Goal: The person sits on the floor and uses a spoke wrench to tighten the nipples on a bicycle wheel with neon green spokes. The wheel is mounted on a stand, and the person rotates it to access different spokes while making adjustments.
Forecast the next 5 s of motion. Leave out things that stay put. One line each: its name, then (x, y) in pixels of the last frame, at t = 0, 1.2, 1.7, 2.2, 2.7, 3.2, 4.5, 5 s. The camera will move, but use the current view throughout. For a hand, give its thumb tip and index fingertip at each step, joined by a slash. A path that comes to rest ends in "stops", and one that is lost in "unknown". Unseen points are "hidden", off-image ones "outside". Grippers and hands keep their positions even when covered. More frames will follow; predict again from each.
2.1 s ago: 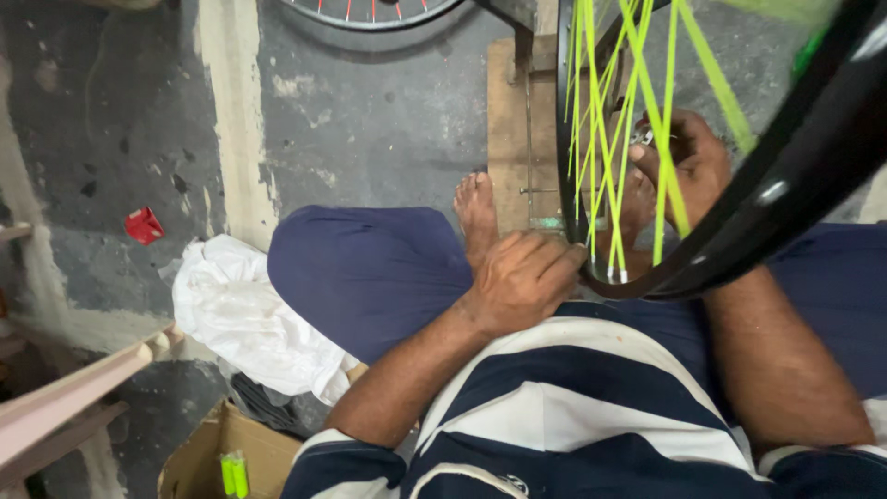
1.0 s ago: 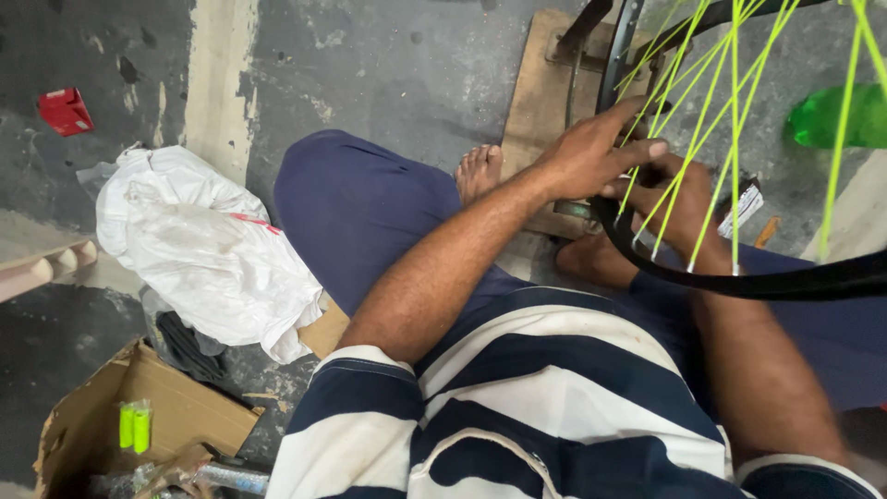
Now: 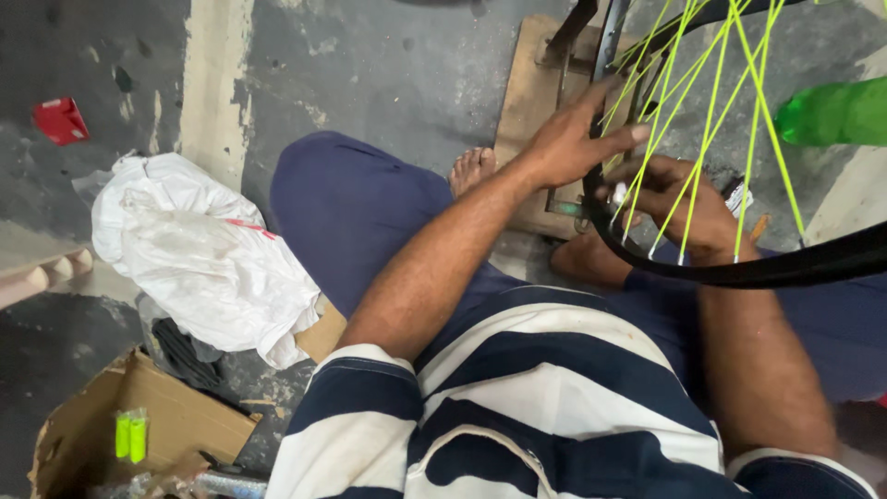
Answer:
black bicycle wheel with neon green spokes: (721, 132) (722, 127) (718, 121) (720, 121) (725, 113) (732, 113) (732, 123) (738, 126)
round silver spoke wrench: (618, 194) hidden (664, 181) (611, 189) (617, 194) (624, 199) (618, 195) (632, 209)
left hand: (643, 135)/(615, 73) (654, 160)/(627, 90) (626, 151)/(626, 128) (629, 158)/(631, 124) (634, 206)/(632, 157) (643, 152)/(622, 84) (651, 161)/(635, 99) (654, 170)/(637, 105)
right hand: (620, 201)/(610, 182) (602, 201)/(616, 183) (654, 197)/(672, 177) (621, 200)/(623, 173) (628, 210)/(636, 195) (628, 207)/(631, 184) (626, 198)/(618, 177) (607, 191)/(628, 172)

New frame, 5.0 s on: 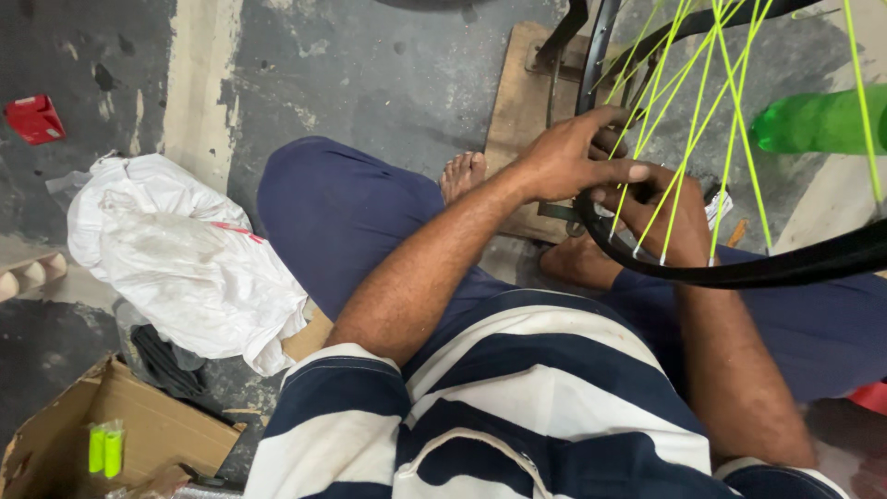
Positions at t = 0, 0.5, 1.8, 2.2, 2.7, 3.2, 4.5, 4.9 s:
black bicycle wheel with neon green spokes: (721, 132) (713, 125) (713, 117) (712, 118) (707, 90) outside outside (818, 16)
round silver spoke wrench: (621, 213) (637, 228) (600, 171) (595, 192) hidden hidden hidden hidden
left hand: (642, 175)/(624, 112) (671, 177)/(644, 131) (608, 151)/(606, 133) (609, 178)/(608, 153) (600, 180)/(583, 140) (591, 178)/(607, 166) (825, 221)/(783, 180) (681, 270)/(668, 247)
right hand: (597, 195)/(617, 177) (669, 234)/(630, 184) (596, 187)/(605, 169) (603, 195)/(603, 169) (582, 223)/(593, 203) (623, 226)/(626, 210) (637, 154)/(660, 133) (639, 179)/(654, 170)

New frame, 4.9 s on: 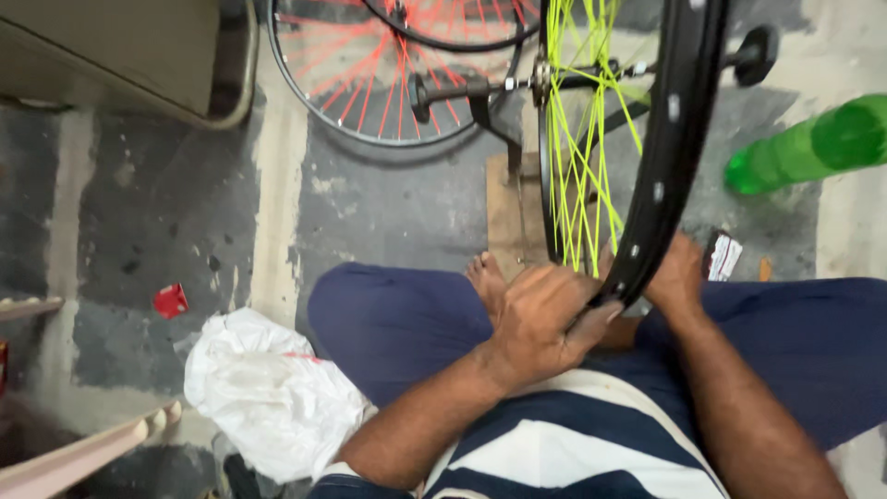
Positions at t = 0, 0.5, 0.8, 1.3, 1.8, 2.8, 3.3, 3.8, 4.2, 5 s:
black bicycle wheel with neon green spokes: (624, 125) (629, 202) (632, 212) (627, 215) (622, 210) (650, 199) (626, 184) (622, 187) (640, 194) (644, 189)
round silver spoke wrench: hidden (632, 263) (623, 265) (614, 262) (581, 260) (586, 285) (590, 300) (587, 302) (591, 288) (596, 267)
left hand: (611, 313)/(595, 297) (554, 332)/(553, 304) (557, 336)/(561, 310) (558, 337)/(557, 313) (553, 208)/(547, 188) (589, 266)/(576, 235) (584, 305)/(593, 296) (576, 308)/(603, 280) (601, 305)/(587, 268) (577, 249)/(577, 234)
right hand: (627, 247)/(640, 237) (642, 269)/(649, 255) (625, 262)/(634, 244) (617, 263)/(622, 246) (585, 264)/(582, 248) (588, 299)/(588, 274) (595, 331)/(595, 320) (603, 330)/(607, 316) (593, 318)/(605, 313) (610, 270)/(604, 246)

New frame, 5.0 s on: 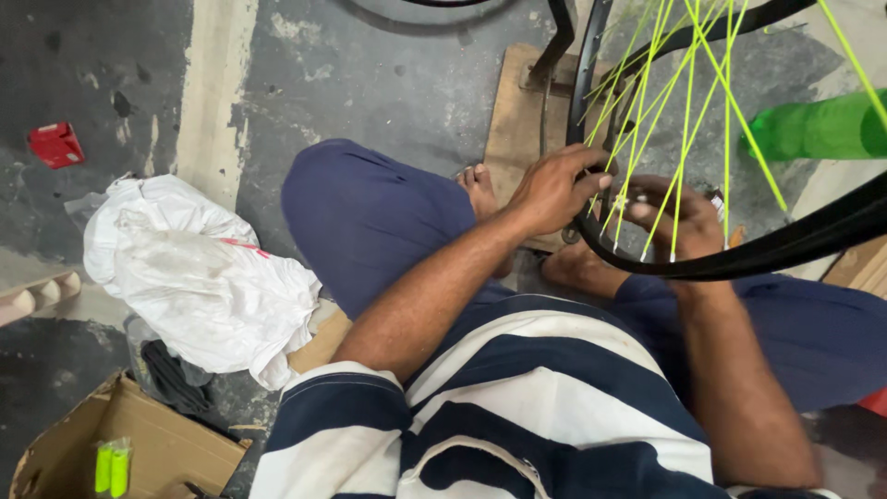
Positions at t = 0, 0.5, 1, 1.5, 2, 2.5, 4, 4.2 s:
black bicycle wheel with neon green spokes: (707, 125) (697, 123) (718, 98) (713, 123) (701, 127) (713, 119) (674, 163) (678, 169)
round silver spoke wrench: (619, 204) (598, 198) (616, 232) (608, 175) (598, 219) (596, 211) (627, 215) (620, 213)
left hand: (605, 179)/(605, 161) (608, 213)/(607, 177) (611, 242)/(633, 219) (612, 189)/(610, 163) (594, 224)/(618, 201) (614, 225)/(606, 182) (557, 276)/(573, 250) (562, 278)/(572, 249)
right hand: (637, 210)/(634, 182) (610, 226)/(610, 210) (614, 267)/(624, 254) (626, 264)/(633, 255) (637, 272)/(652, 257) (628, 269)/(635, 257) (617, 232)/(631, 221) (616, 222)/(630, 205)

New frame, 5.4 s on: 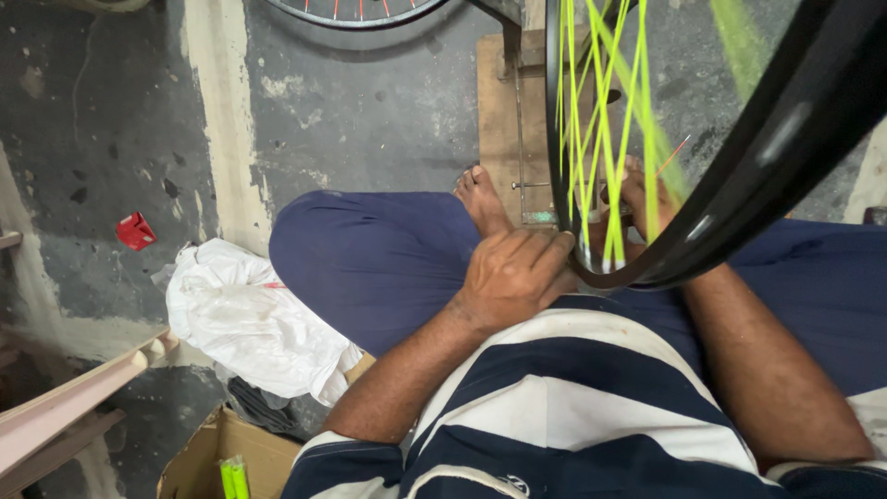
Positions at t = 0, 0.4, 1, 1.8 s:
right hand: (617, 172)/(606, 189) (618, 174)/(608, 191) (603, 200)/(598, 185) (612, 180)/(600, 186)

